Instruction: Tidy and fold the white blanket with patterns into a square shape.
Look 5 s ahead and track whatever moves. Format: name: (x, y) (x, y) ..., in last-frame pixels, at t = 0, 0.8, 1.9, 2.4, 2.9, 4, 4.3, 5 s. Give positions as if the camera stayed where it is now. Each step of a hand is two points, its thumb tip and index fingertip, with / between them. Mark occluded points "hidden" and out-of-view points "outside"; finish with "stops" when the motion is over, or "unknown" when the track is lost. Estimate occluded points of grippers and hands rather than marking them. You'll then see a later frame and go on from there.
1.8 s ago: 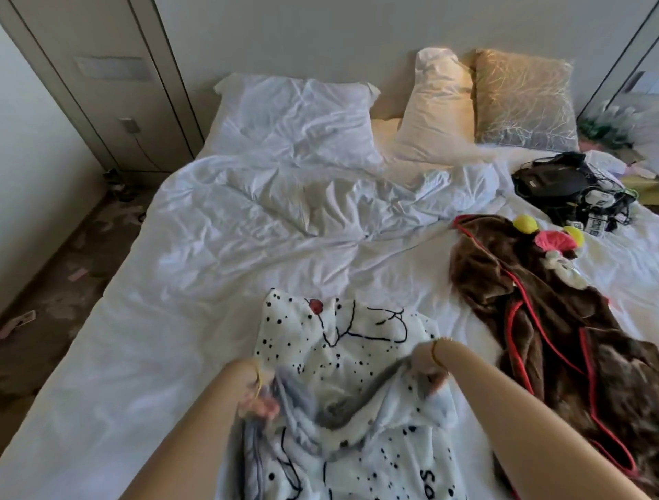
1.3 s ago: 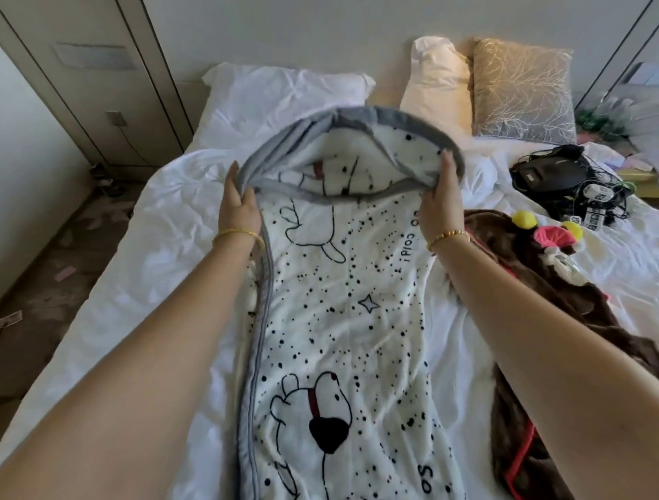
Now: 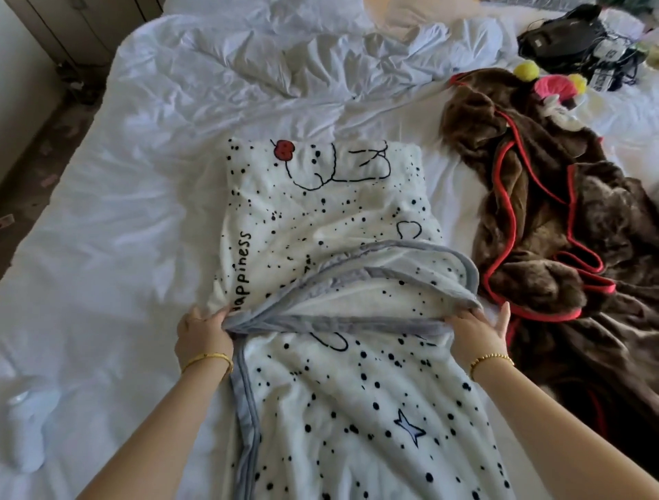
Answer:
white patterned blanket with grey trim: (350, 340) (350, 328) (348, 341) (349, 348) (343, 380) (369, 483) outside hidden
left hand: (212, 327)/(226, 305) (290, 342)/(272, 327) (259, 354)/(267, 310) (232, 387)/(231, 402) (232, 454)/(234, 459) outside outside unknown
right hand: (465, 334)/(445, 318) (450, 295)/(469, 252) (464, 339)/(448, 297) (329, 427)/(321, 403) (376, 443)/(374, 409) outside outside unknown

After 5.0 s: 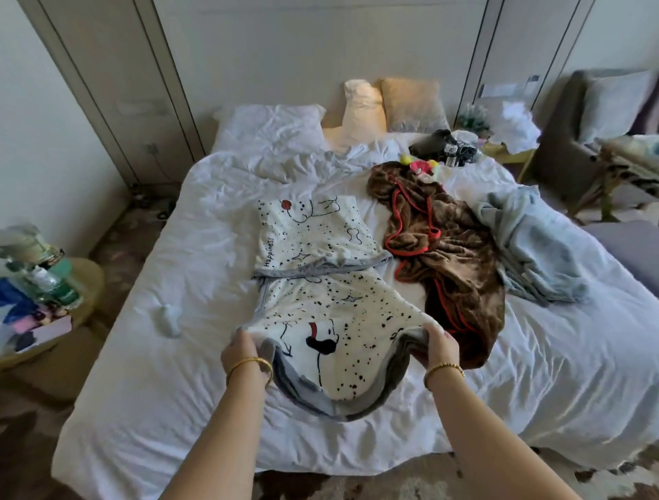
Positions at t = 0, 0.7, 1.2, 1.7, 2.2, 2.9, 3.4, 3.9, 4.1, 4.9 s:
white patterned blanket with grey trim: (329, 304) (323, 224) (313, 218) (316, 220) (318, 236) (313, 236) (314, 240) (315, 242) (314, 235) (316, 241)
left hand: (242, 331)/(250, 338) (236, 209)/(241, 219) unknown
right hand: (421, 328)/(418, 327) (391, 192)/(389, 189) (369, 175)/(366, 173) (349, 179)/(347, 178) (353, 216)/(360, 218) (324, 202)/(323, 190) (332, 216)/(337, 207) (357, 237)/(363, 231) (334, 242)/(337, 249) (352, 268)/(348, 265)

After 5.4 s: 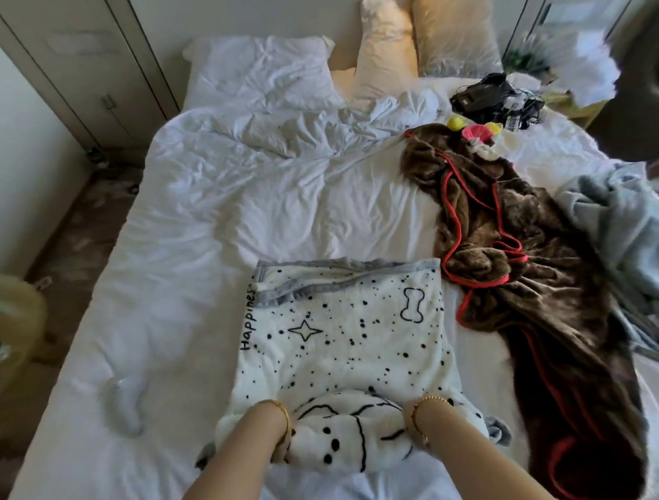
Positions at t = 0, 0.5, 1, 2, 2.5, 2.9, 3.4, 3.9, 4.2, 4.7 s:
white patterned blanket with grey trim: (345, 361) (345, 366) (349, 345) (346, 381) (343, 369) (349, 310) (352, 285) (348, 293) (347, 295) (342, 291)
left hand: (281, 452)/(281, 430) (310, 330)/(313, 308) (283, 287)/(289, 258) outside/(318, 426) (279, 428)/(291, 405) (273, 304)/(289, 295) (325, 258)/(326, 241) (331, 267)/(324, 250) (320, 263)/(316, 248) (300, 272)/(296, 253)
right hand: (408, 433)/(409, 405) (351, 321)/(348, 307) (346, 273)/(338, 250) (351, 496)/(371, 445) (431, 450)/(422, 422) (438, 320)/(426, 304) (407, 251)/(402, 241) (378, 256)/(384, 242) (407, 263)/(417, 253) (348, 269)/(352, 254)

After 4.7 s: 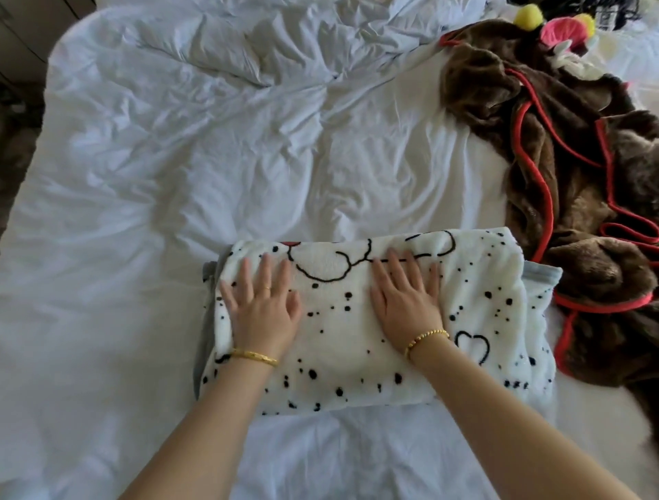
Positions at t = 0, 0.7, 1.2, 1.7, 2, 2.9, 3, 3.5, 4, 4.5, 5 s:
white patterned blanket with grey trim: (366, 322) (371, 328) (373, 329) (367, 325) (366, 327) (382, 325) (359, 331) (272, 334) (262, 335) (266, 342) (213, 337)
left hand: (292, 292)/(284, 258) (259, 279)/(246, 256) (331, 324)/(325, 291) (301, 298)/(292, 266) (333, 322)/(333, 290) (406, 270)/(400, 258) (370, 223)/(377, 230) (236, 319)/(214, 307) (209, 297)/(204, 305) (245, 333)/(246, 326) (138, 361)/(169, 356)
right hand: (374, 285)/(378, 254) (467, 281)/(487, 259) (438, 322)/(444, 286) (486, 311)/(515, 287) (486, 314)/(504, 330) (507, 281)/(451, 300) (472, 258)/(399, 291) (244, 383)/(211, 358) (261, 329)/(291, 270) (259, 262)/(264, 258) (155, 230)/(165, 232)

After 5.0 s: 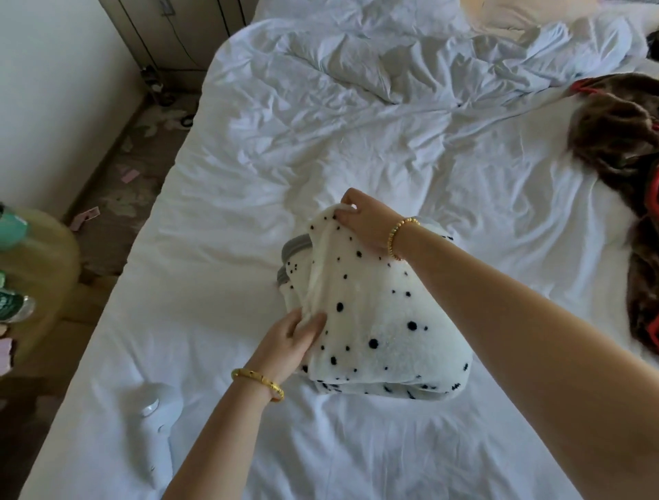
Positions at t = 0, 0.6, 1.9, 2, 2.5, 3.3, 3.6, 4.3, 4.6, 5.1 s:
white patterned blanket with grey trim: (371, 307) (364, 311) (357, 345) (355, 353) (352, 351) (351, 333) (349, 351) (359, 320) (360, 348) (352, 365)
left hand: (325, 308)/(331, 313) (283, 262)/(280, 259) (336, 272)/(322, 252) (330, 275)/(319, 257) (326, 271)/(318, 256) (352, 317)/(341, 290) (341, 313)/(321, 294) (371, 275)/(372, 247) (343, 268)/(332, 247) (333, 270)/(322, 255)
right hand: (335, 209)/(341, 212) (326, 216)/(316, 217) (388, 281)/(402, 256) (389, 287)/(401, 262) (396, 284)/(404, 261) (395, 324)/(406, 299) (398, 323)/(409, 298) (378, 267)/(378, 241) (403, 269)/(407, 249) (406, 277)/(418, 258)

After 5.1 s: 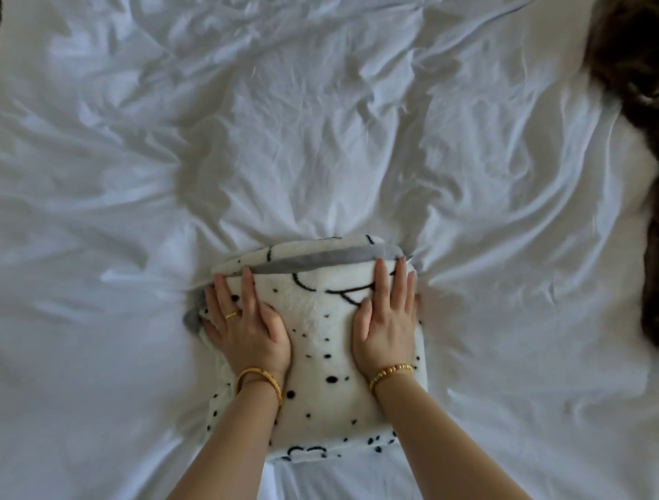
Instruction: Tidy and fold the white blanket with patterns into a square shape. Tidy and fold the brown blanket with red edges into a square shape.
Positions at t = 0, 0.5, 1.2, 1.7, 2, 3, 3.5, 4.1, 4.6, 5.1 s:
white patterned blanket with grey trim: (317, 345) (306, 298) (230, 267) stops
brown blanket with red edges: (633, 72) (633, 72) (633, 72) outside outside outside outside outside outside outside
left hand: (261, 303)/(246, 272) (237, 314)/(222, 283) outside outside outside unknown
right hand: (367, 298)/(381, 261) (423, 332)/(429, 306) outside outside outside unknown

